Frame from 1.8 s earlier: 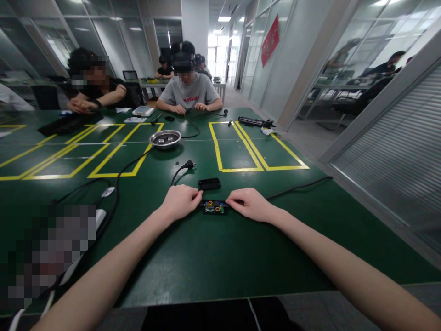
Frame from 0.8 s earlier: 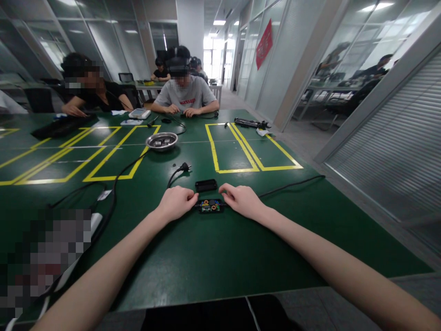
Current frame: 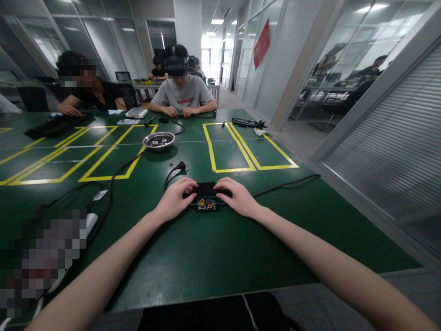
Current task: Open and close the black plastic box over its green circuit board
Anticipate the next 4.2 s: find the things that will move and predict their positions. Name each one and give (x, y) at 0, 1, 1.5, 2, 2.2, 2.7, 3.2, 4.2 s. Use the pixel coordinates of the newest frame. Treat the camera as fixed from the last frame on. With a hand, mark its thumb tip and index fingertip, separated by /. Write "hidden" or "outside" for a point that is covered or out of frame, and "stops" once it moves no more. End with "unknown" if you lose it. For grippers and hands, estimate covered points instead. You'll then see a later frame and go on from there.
black plastic box lid: (205, 188) (207, 193) (207, 193) (207, 195) (207, 198) (207, 201) stops
left hand: (196, 194)/(199, 190) (196, 196)/(195, 190) (198, 195)/(196, 191) (197, 195)/(198, 194) (198, 197)/(198, 197) (200, 200)/(198, 199) (201, 199)/(202, 201) (208, 214)/(208, 200)
right hand: (218, 194)/(213, 192) (217, 196)/(213, 188) (217, 195)/(213, 192) (218, 199)/(214, 196) (218, 201)/(214, 199) (219, 211)/(211, 202) (217, 213)/(211, 203) (213, 210)/(209, 201)

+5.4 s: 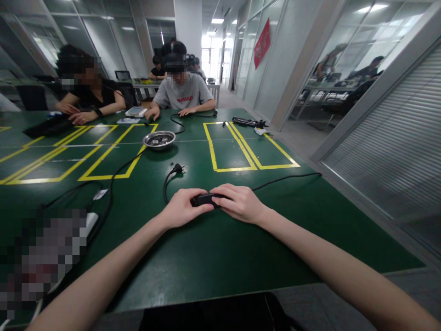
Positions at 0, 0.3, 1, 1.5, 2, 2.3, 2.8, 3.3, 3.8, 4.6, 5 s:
black plastic box lid: (206, 198) (211, 197) (212, 199) (212, 203) (258, 154) (271, 159) (289, 154) (284, 155) (279, 160) (274, 164) (264, 164)
black plastic box base: (208, 203) (211, 203) (212, 204) (214, 210) (256, 157) (270, 162) (287, 159) (281, 159) (274, 168) (275, 168) (264, 168)
green circuit board with power cord: hidden hidden hidden hidden hidden hidden hidden hidden (276, 164) (285, 160) (270, 166)
right hand: (218, 204)/(209, 203) (213, 208)/(210, 195) (213, 208)/(212, 199) (214, 215)/(201, 198) (256, 157)/(260, 149) (267, 160)/(275, 155) (282, 157)/(290, 153) (276, 160)/(285, 156) (285, 160)/(289, 158) (278, 162)/(292, 151) (262, 169)/(265, 163)

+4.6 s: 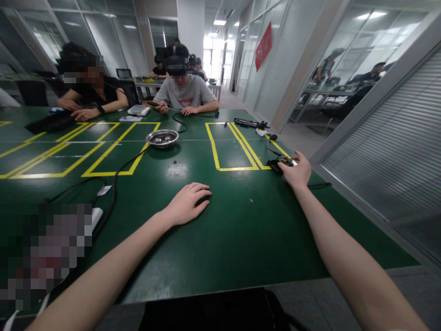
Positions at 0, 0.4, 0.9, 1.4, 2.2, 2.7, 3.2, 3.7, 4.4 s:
black plastic box lid: (275, 165) (266, 164) (205, 204) (208, 189) (210, 184) stops
black plastic box base: (276, 169) (266, 169) (214, 212) (216, 214) (216, 211) (213, 208) stops
green circuit board with power cord: (287, 161) (271, 167) (216, 208) (222, 192) (213, 199) (209, 196) (209, 195) (206, 194) (210, 204)
left hand: (208, 202)/(212, 197) (207, 202)/(212, 197) (215, 214)/(214, 201) (211, 210)/(213, 189) (205, 206)/(212, 190) (199, 202)/(210, 189) (206, 201)/(211, 189) (196, 185)/(190, 193) (194, 190)/(178, 200)
right hand: (279, 162)/(293, 152) (263, 169)/(266, 164) (215, 217)/(206, 207) (228, 196)/(227, 188) (220, 199)/(222, 200) (215, 196)/(217, 196) (216, 195)/(216, 194) (215, 193)/(216, 194) (225, 193)/(232, 201)

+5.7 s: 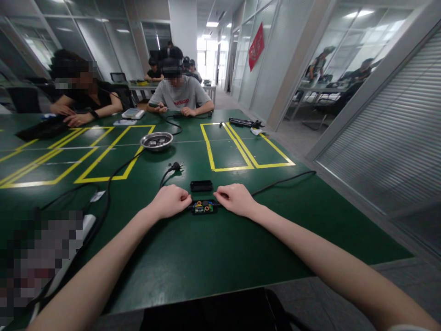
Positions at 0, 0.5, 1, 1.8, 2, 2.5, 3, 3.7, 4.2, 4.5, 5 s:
black plastic box lid: (201, 186) (201, 186) (202, 190) (203, 192) (202, 194) (203, 200) (208, 199) (207, 199) (208, 199) (204, 198) (202, 198)
left hand: (190, 197)/(179, 209) (189, 191)/(189, 189) (193, 190)/(191, 186) (192, 194)/(192, 191) (192, 191)/(192, 190) (198, 200)/(196, 198) (204, 200)/(200, 199) (207, 206)/(207, 195) (207, 205)/(206, 198) (207, 197)/(203, 204) (210, 204)/(200, 203)
right hand: (214, 195)/(220, 202) (215, 189)/(211, 181) (212, 191)/(211, 187) (212, 192)/(211, 191) (213, 196)/(211, 193) (214, 207)/(207, 200) (211, 210)/(210, 203) (209, 208)/(206, 198) (209, 209)/(205, 198) (213, 208)/(203, 201) (214, 205)/(209, 204)

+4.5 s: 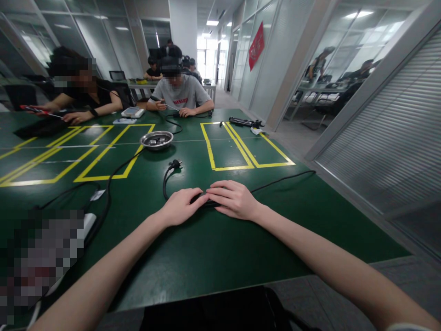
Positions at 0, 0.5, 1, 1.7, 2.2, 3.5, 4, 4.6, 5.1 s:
black plastic box lid: (205, 197) (204, 197) (210, 197) (234, 166) (275, 158) (276, 160) (273, 161) (269, 163) (216, 184)
black plastic box base: (210, 204) (208, 202) (210, 202) (233, 170) (274, 161) (267, 161) (269, 167) (270, 167) (220, 203)
green circuit board with power cord: hidden hidden hidden hidden hidden hidden (272, 164) (281, 160) (223, 193)
left hand: (208, 196)/(204, 203) (211, 203)/(201, 202) (210, 206)/(203, 198) (200, 195)/(205, 187) (202, 199)/(205, 195) (202, 199)/(206, 194) (202, 199)/(206, 194) (202, 199)/(206, 195) (207, 206)/(209, 189)
right hand: (214, 207)/(204, 200) (215, 204)/(209, 203) (210, 208)/(206, 194) (234, 172)/(231, 160) (271, 160)/(274, 154) (269, 161)/(273, 157) (277, 160)/(280, 157) (273, 162)/(278, 158) (222, 199)/(215, 190)

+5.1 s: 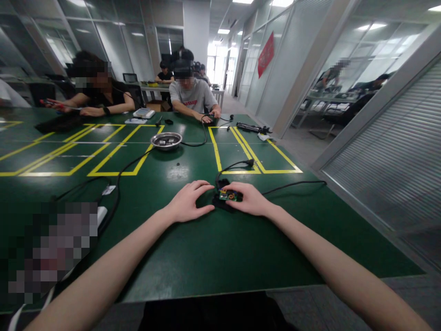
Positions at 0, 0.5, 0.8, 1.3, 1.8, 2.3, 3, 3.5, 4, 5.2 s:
black plastic box lid: (222, 187) (213, 202) (210, 192) stops
black plastic box base: (225, 206) (215, 227) (214, 219) (212, 223) (212, 219) (214, 216) (211, 212) stops
green circuit board with power cord: (229, 196) (220, 199) (229, 189) (218, 202) (210, 204) stops
left hand: (212, 207)/(215, 191) (215, 220)/(216, 195) (214, 216)/(213, 189) (211, 219)/(207, 200) (211, 214)/(204, 202) (212, 209)/(212, 197) (203, 190)/(190, 203) (199, 193)/(189, 205) (200, 194)/(191, 206) (199, 188)/(193, 198)
right hand: (227, 202)/(221, 192) (221, 205)/(217, 193) (228, 194)/(233, 190) (226, 207)/(218, 196) (215, 207)/(212, 204) (214, 202)/(213, 201) (220, 202)/(222, 205) (219, 204)/(218, 204) (222, 200)/(222, 207) (220, 195)/(220, 199)

